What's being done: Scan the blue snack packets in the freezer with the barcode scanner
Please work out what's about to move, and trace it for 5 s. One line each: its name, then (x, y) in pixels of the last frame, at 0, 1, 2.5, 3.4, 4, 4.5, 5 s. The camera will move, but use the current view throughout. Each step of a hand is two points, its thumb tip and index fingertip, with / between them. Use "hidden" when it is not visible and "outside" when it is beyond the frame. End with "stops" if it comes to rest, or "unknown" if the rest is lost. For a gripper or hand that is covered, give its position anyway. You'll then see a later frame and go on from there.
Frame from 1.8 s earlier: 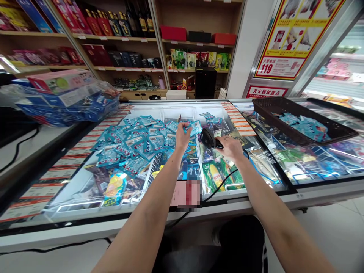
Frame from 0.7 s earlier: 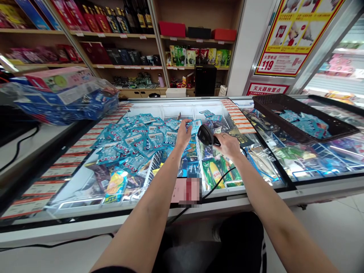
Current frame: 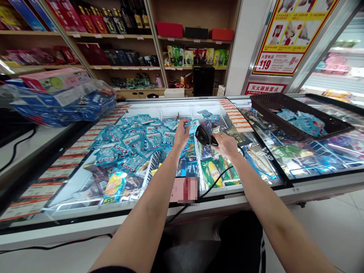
black barcode scanner: (204, 136) (209, 128) (208, 125) (200, 131) (196, 136) stops
blue snack packet: (193, 127) (183, 121) hidden hidden hidden hidden hidden
blue snack packet: hidden hidden (194, 133) (184, 127) stops
left hand: (190, 126)/(190, 122) (191, 129)/(192, 130) (199, 134)/(197, 136) (181, 130)/(179, 124) stops
right hand: (212, 144)/(212, 136) (215, 136)/(215, 129) (215, 133)/(216, 128) (206, 139)/(207, 132) (204, 144)/(204, 136) stops

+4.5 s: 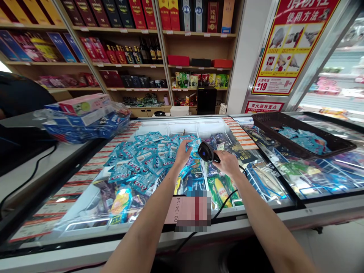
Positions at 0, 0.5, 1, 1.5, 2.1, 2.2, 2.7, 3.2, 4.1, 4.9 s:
black barcode scanner: (207, 152) (207, 153) (210, 151) (214, 147) (213, 149) (213, 150) (211, 152) (204, 155) stops
blue snack packet: hidden hidden hidden (200, 155) (197, 151) (197, 150) (195, 145) stops
left hand: (192, 147)/(192, 142) (191, 148)/(193, 141) (183, 151)/(189, 144) (203, 155)/(197, 153) (192, 151)/(192, 144) (191, 151)/(193, 146) (193, 152)/(186, 139) (189, 150)/(188, 141) stops
right hand: (214, 161)/(214, 153) (215, 161)/(214, 153) (217, 159)/(217, 152) (220, 156)/(221, 150) (219, 157)/(220, 151) (220, 158)/(220, 151) (218, 160)/(218, 153) (212, 162)/(211, 154) stops

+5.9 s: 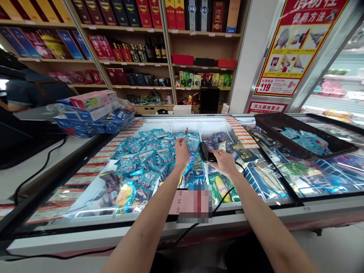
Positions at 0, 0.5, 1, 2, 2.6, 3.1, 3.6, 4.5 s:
black barcode scanner: (205, 152) (203, 151) (198, 153) (198, 153) (198, 153) (175, 143) (173, 138) (183, 146)
blue snack packet: (192, 143) (192, 135) hidden hidden hidden hidden hidden hidden
blue snack packet: hidden hidden hidden hidden hidden hidden (193, 147) (202, 146)
left hand: (187, 147)/(187, 137) (192, 142)/(185, 129) (190, 155)/(184, 133) (152, 178)/(160, 168) (170, 169)/(170, 154) (182, 155)/(186, 151) (172, 149)/(171, 145) (176, 151)/(178, 145)
right hand: (210, 161)/(211, 150) (211, 157)/(211, 141) (198, 151)/(201, 130) (199, 144)/(198, 164) (206, 166)/(212, 151) (180, 162)/(185, 149) (193, 157)/(200, 145) (203, 150)/(210, 146)

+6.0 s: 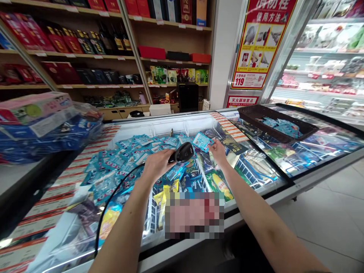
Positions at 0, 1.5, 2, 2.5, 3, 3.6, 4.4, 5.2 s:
blue snack packet: (202, 142) (217, 140) (218, 141) (218, 142) (218, 142) (218, 142) (218, 142) hidden
blue snack packet: hidden hidden hidden (192, 149) (197, 151) (201, 142) (200, 142) (211, 141)
right hand: (209, 145)/(210, 142) (222, 142)/(225, 137) (218, 141)/(220, 138) (195, 159)/(194, 152) (197, 157)/(203, 150) (208, 145)/(209, 141) (207, 146)/(207, 142) (217, 144)/(219, 140)

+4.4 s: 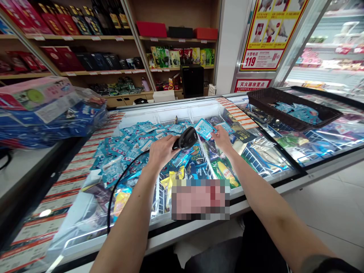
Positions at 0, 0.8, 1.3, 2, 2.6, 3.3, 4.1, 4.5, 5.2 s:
black barcode scanner: (187, 139) (186, 139) (186, 138) (178, 134) (179, 136) (181, 138) (185, 139) stops
blue snack packet: (204, 129) (216, 127) (219, 128) (224, 127) (224, 127) (224, 127) hidden hidden hidden
blue snack packet: hidden hidden hidden (200, 134) (199, 133) (200, 133) (207, 128) (206, 129) (210, 126)
left hand: (180, 147)/(179, 139) (179, 147)/(179, 139) (178, 147)/(178, 139) (171, 143)/(170, 136) (172, 144)/(171, 138) (173, 146)/(173, 139) (177, 148)/(177, 140) stops
right hand: (212, 133)/(212, 128) (223, 131)/(225, 127) (216, 135)/(217, 132) (200, 141)/(201, 130) (203, 138)/(202, 138) (204, 139)/(209, 128) (213, 131)/(213, 128) (212, 131)/(212, 128) (216, 129)/(217, 125)

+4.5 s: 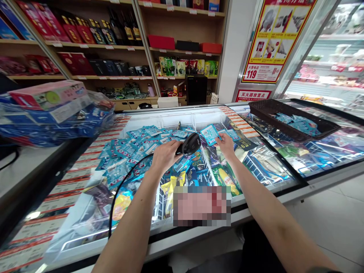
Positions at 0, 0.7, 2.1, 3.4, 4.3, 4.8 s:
black barcode scanner: (191, 144) (189, 142) (183, 140) (182, 141) (188, 145) (189, 145)
blue snack packet: (210, 135) (214, 133) (229, 133) (232, 135) stops
blue snack packet: hidden hidden hidden (205, 143) (210, 136) (210, 135)
left hand: (182, 152)/(182, 145) (182, 151)/(181, 144) (175, 148)/(175, 141) (175, 150)/(175, 143) (179, 154)/(180, 146) (180, 153)/(181, 146)
right hand: (215, 138)/(216, 135) (219, 136)/(221, 132) (227, 139)/(226, 138) (209, 145)/(205, 139) (216, 137)/(216, 133) (216, 137)/(216, 133)

